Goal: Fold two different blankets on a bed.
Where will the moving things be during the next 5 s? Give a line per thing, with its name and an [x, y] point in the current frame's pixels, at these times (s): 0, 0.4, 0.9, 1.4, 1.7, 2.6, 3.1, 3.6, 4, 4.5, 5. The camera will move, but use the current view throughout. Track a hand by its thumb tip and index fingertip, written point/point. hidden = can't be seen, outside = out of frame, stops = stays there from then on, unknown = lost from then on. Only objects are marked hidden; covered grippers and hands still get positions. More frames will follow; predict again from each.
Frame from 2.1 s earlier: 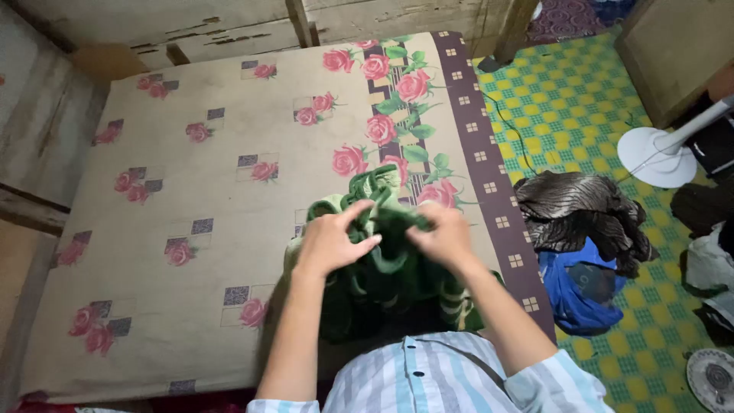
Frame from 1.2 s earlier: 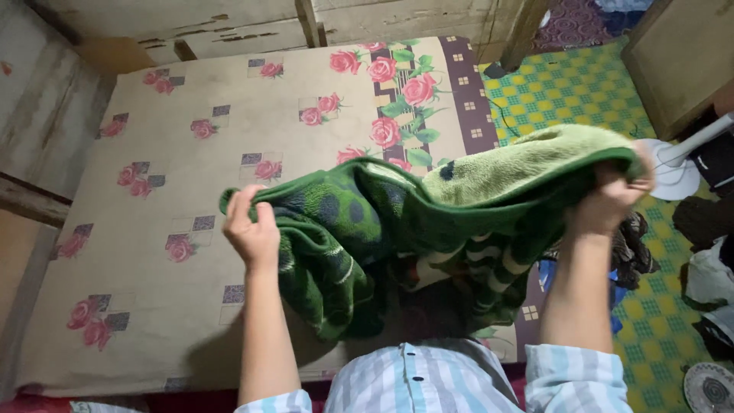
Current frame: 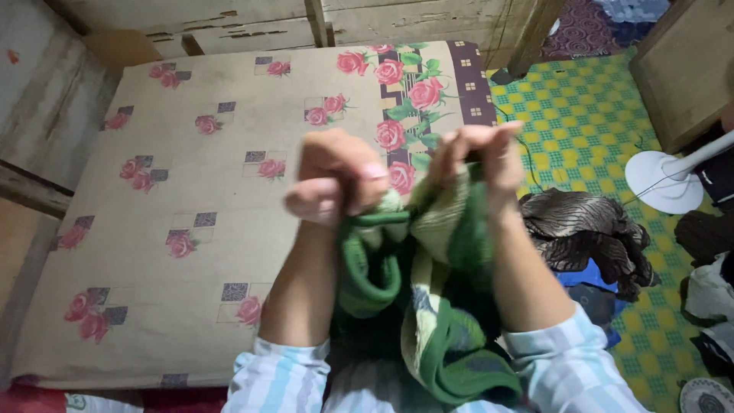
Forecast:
green patterned fleece blanket: [419, 287] [409, 288] [416, 287] [418, 283] [428, 276] [450, 230] [473, 223] [471, 229] [468, 224] [459, 196] [439, 234]
left hand: [324, 192]/[371, 176] [370, 174]/[417, 134] [410, 175]/[432, 155] [418, 203]/[432, 187] [419, 222]/[434, 196] [373, 294]/[376, 284] [416, 296]/[419, 288] [429, 337]/[438, 324] [424, 312]/[421, 308] [362, 177]/[364, 162] [422, 128]/[435, 108]
right hand: [516, 143]/[450, 187] [468, 158]/[411, 188] [430, 148]/[410, 165] [429, 113]/[419, 150] [434, 94]/[426, 132] [548, 13]/[523, 59] outside/[575, 29] outside/[569, 32] outside/[575, 30] outside/[612, 16] [452, 130]/[462, 66]

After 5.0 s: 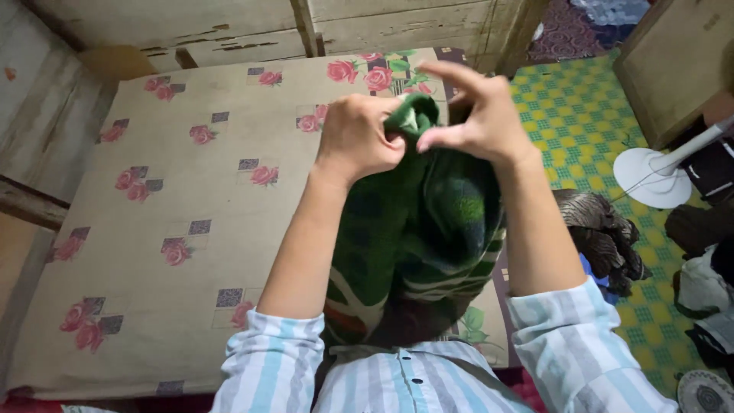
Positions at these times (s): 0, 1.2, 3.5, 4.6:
green patterned fleece blanket: [413, 229] [402, 202] [400, 93] [396, 252]
left hand: [394, 128]/[405, 109] [241, 93]/[234, 91] unknown
right hand: [422, 129]/[429, 69] [614, 21]/[599, 55] [567, 49]/[591, 20] [495, 325]/[482, 310]

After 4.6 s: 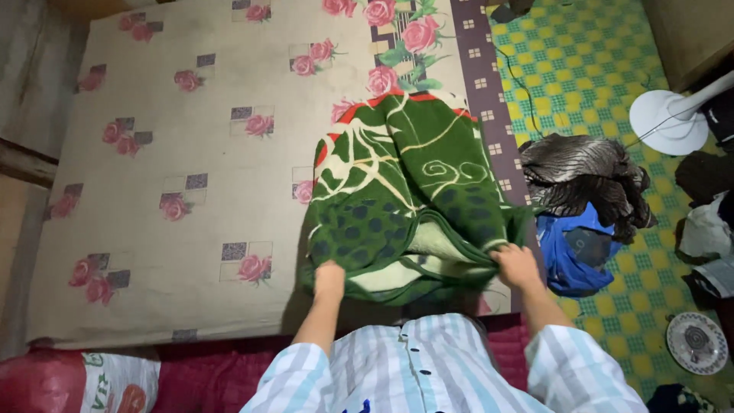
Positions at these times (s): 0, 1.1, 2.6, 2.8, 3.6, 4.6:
green patterned fleece blanket: [407, 201] [407, 196] hidden hidden [406, 150] [411, 149]
left hand: [334, 275]/[333, 275] [351, 282]/[357, 276] unknown
right hand: [505, 270]/[492, 256] [479, 269]/[472, 259] unknown

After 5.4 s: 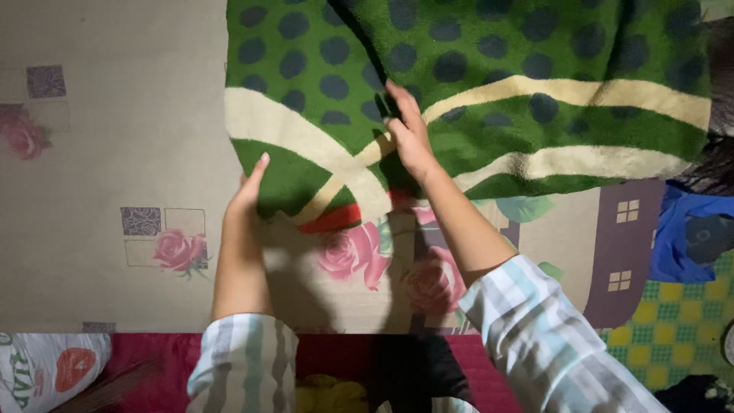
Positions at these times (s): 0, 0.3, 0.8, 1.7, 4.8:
green patterned fleece blanket: [459, 98] [469, 99] [535, 97] [541, 91] [519, 86]
left hand: [269, 154]/[273, 156] [284, 147]/[284, 144] [558, 156]/[561, 73] [547, 152]/[541, 116] [459, 194]/[436, 126]
right hand: [387, 130]/[384, 96] [401, 123]/[403, 106] [433, 162]/[427, 157] [462, 88]/[425, 44] outside

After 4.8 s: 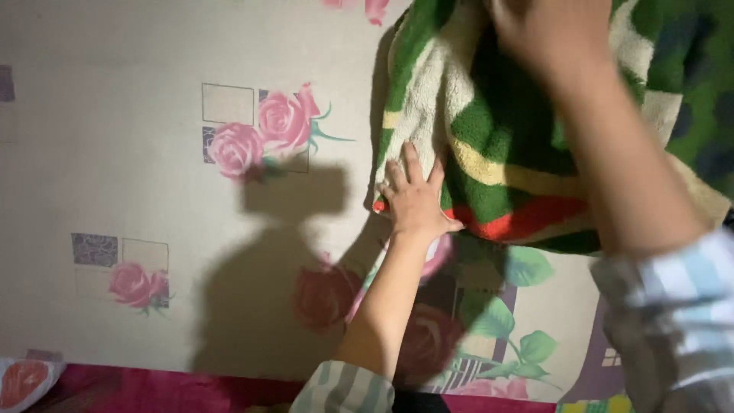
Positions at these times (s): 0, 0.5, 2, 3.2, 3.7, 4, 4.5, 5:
green patterned fleece blanket: [533, 126] [576, 135] [531, 127] [482, 127] [472, 125] [482, 127] [468, 130] [473, 133]
left hand: [458, 226]/[440, 152] [430, 161]/[398, 136] [579, 247]/[553, 157] [463, 218]/[451, 141] [436, 225]/[441, 189] [429, 252]/[462, 215] [400, 259]/[395, 219] [353, 230]/[344, 223]
right hand: [492, 18]/outside [518, 87]/[557, 31] [523, 149]/[546, 126] [580, 178]/[576, 191] [470, 173]/[519, 152] [578, 197]/[639, 189] [458, 254]/[437, 231] [461, 238]/[446, 224]

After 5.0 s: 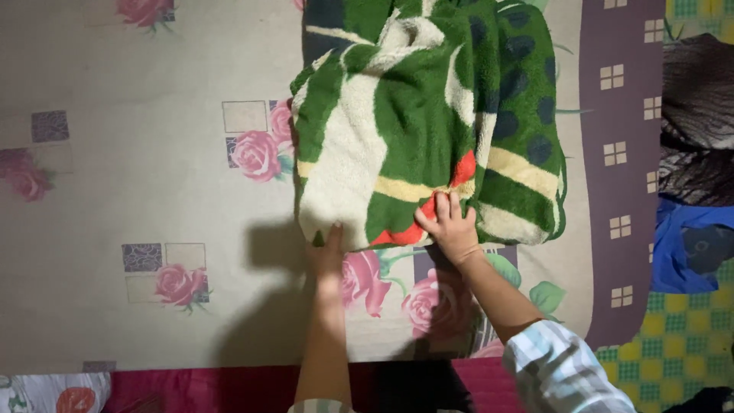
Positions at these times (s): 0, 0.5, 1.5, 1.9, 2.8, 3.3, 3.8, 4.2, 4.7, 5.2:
green patterned fleece blanket: [427, 126] [428, 123] [456, 312] [420, 147] [421, 161] [416, 161] [415, 151] [408, 158] [404, 159] [315, 216]
left hand: [337, 225]/[328, 223] [392, 239]/[405, 193] [347, 217]/[381, 171] [393, 138]/[387, 92] [387, 158]/[332, 110] [420, 174]/[368, 119] [376, 149]/[311, 113] [349, 148]/[286, 123] [350, 153]/[290, 140] [235, 242]/[201, 245]
right hand: [434, 220]/[419, 209] [441, 205]/[429, 185] [487, 229]/[439, 168] [423, 111]/[431, 77] [466, 181]/[530, 180] [470, 178]/[536, 191] [468, 179]/[536, 187] [469, 183]/[518, 193] [479, 186]/[479, 190] [412, 190]/[430, 185]

